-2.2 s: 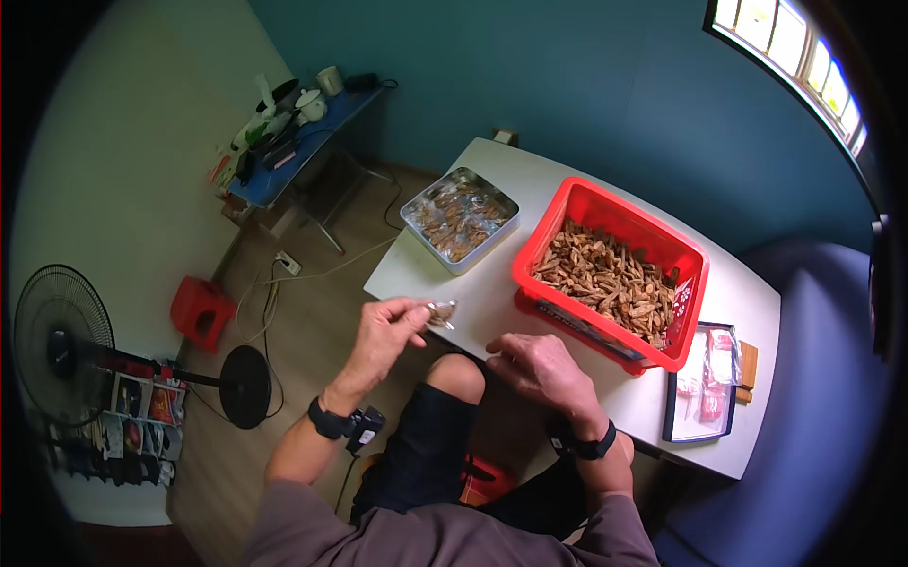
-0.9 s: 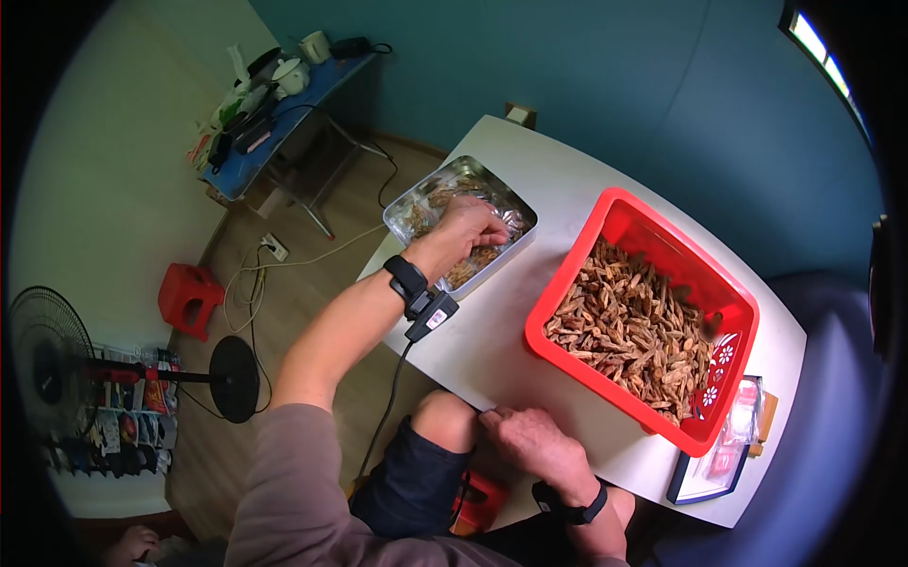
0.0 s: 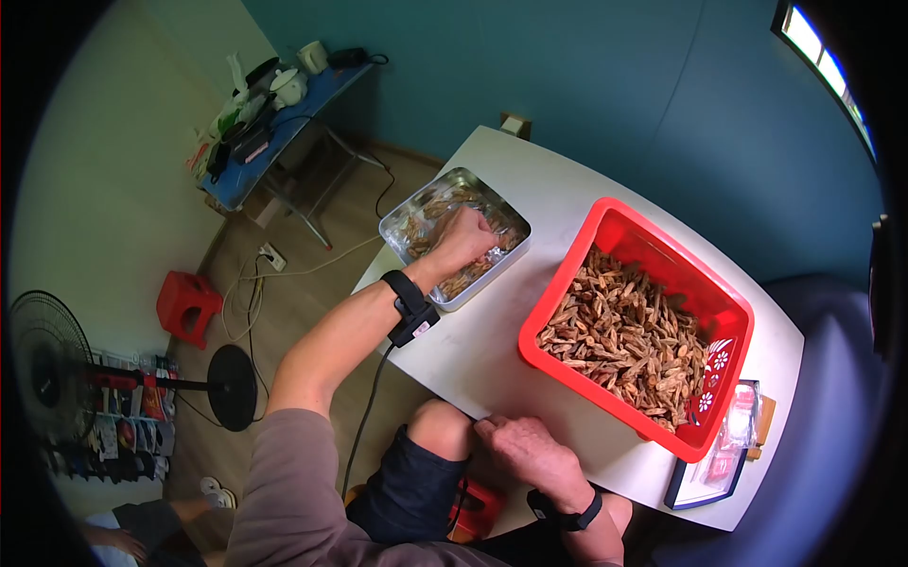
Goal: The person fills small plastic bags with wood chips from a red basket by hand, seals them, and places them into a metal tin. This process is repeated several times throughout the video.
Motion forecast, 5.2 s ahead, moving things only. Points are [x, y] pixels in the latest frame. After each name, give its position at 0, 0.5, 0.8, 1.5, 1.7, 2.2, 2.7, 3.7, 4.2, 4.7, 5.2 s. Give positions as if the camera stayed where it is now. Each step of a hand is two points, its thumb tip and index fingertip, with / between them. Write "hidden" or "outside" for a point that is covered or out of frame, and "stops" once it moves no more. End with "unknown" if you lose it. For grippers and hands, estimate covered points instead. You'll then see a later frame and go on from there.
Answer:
left hand: [494, 239]/[486, 245] [501, 241]/[495, 237] [498, 235]/[492, 231] [645, 411]/[632, 398] [669, 343]/[642, 378] [664, 342]/[665, 322] [684, 422]/[657, 437] [676, 372]/[669, 367] [670, 366]/[663, 361] [661, 359]/[654, 356] [651, 345]/[648, 345]
right hand: [495, 443]/[491, 436] [493, 443]/[491, 437] [494, 443]/[491, 436] [502, 467]/[491, 439] [548, 480]/[547, 461] [766, 539]/[754, 540] [737, 442]/[735, 442] [705, 426]/[715, 432] [709, 418]/[718, 426] stops

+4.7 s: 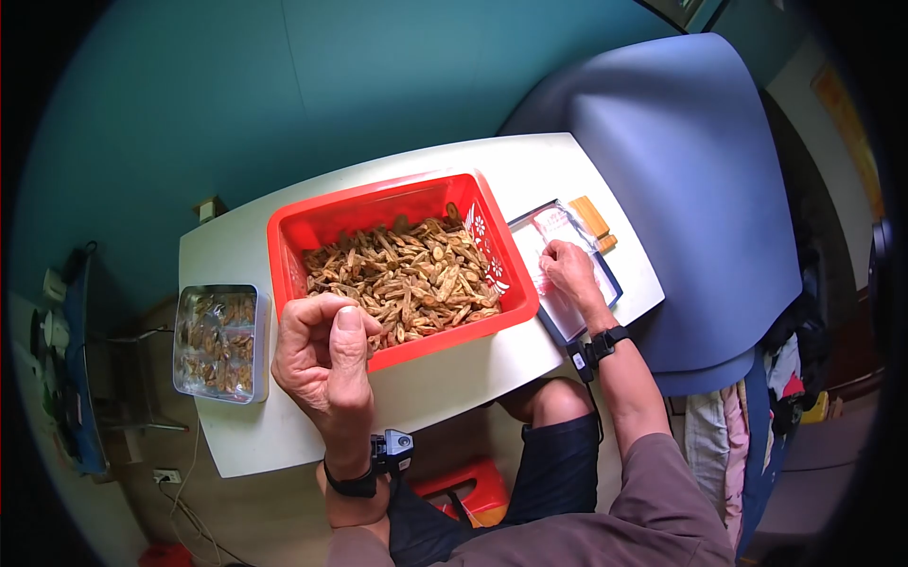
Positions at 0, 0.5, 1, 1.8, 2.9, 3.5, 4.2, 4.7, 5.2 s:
small empty clear zip bag: hidden [543, 271] [556, 268] [385, 287] [398, 315] [400, 323] [403, 321] [405, 322] [400, 314]
left hand: [345, 310]/[345, 311] [327, 309]/[329, 311] [342, 310]/[340, 308] [379, 303]/[387, 298] [399, 320]/[393, 327] [397, 325]/[393, 333] [400, 327]/[396, 334] [400, 330]/[393, 337] [402, 333]/[394, 341]
right hand: [544, 258]/[545, 260] [539, 258]/[547, 263] [562, 252]/[558, 256] [414, 273]/[404, 288] [407, 332]/[398, 321] [403, 347]/[393, 323] [411, 332]/[407, 328] [414, 329]/[414, 324] [421, 316]/[424, 310]

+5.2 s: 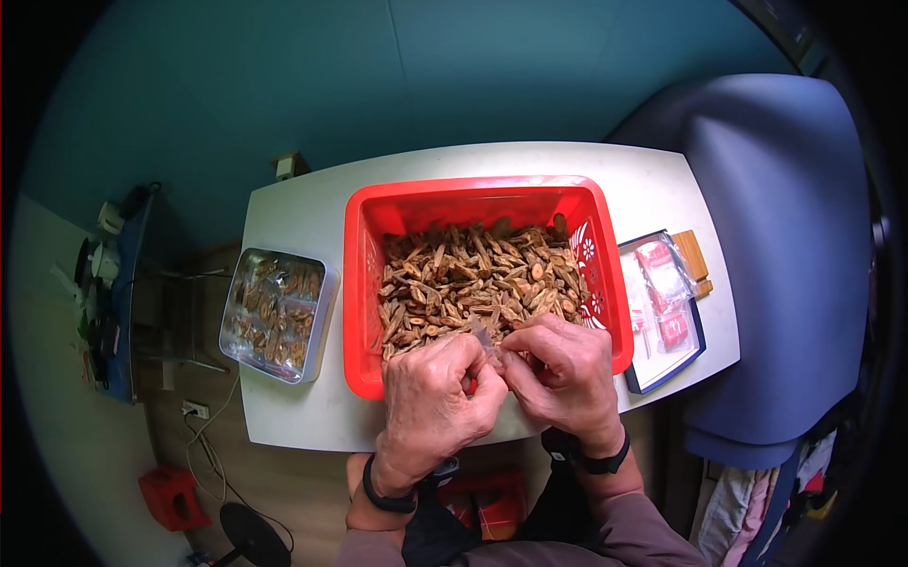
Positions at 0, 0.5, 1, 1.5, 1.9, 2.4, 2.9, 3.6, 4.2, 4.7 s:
small empty clear zip bag: [487, 346] [499, 346] [525, 361] [522, 377] [519, 376] [496, 387] [490, 388] [491, 384] [496, 370] [498, 353]
left hand: [484, 367]/[473, 375] [490, 371]/[479, 379] [528, 380]/[536, 301] [531, 383]/[535, 350] [526, 384]/[525, 349] [512, 409]/[513, 376] [518, 414]/[509, 381] [516, 413]/[510, 379] [493, 385]/[501, 355] [492, 367]/[497, 333]
right hand: [510, 353]/[515, 348] [511, 358]/[514, 350] [530, 357]/[540, 361] [529, 362]/[546, 361] [550, 363]/[546, 354] [538, 397]/[512, 388] [518, 403]/[510, 394] [527, 408]/[503, 387] [491, 396]/[491, 376] [504, 370]/[506, 361]

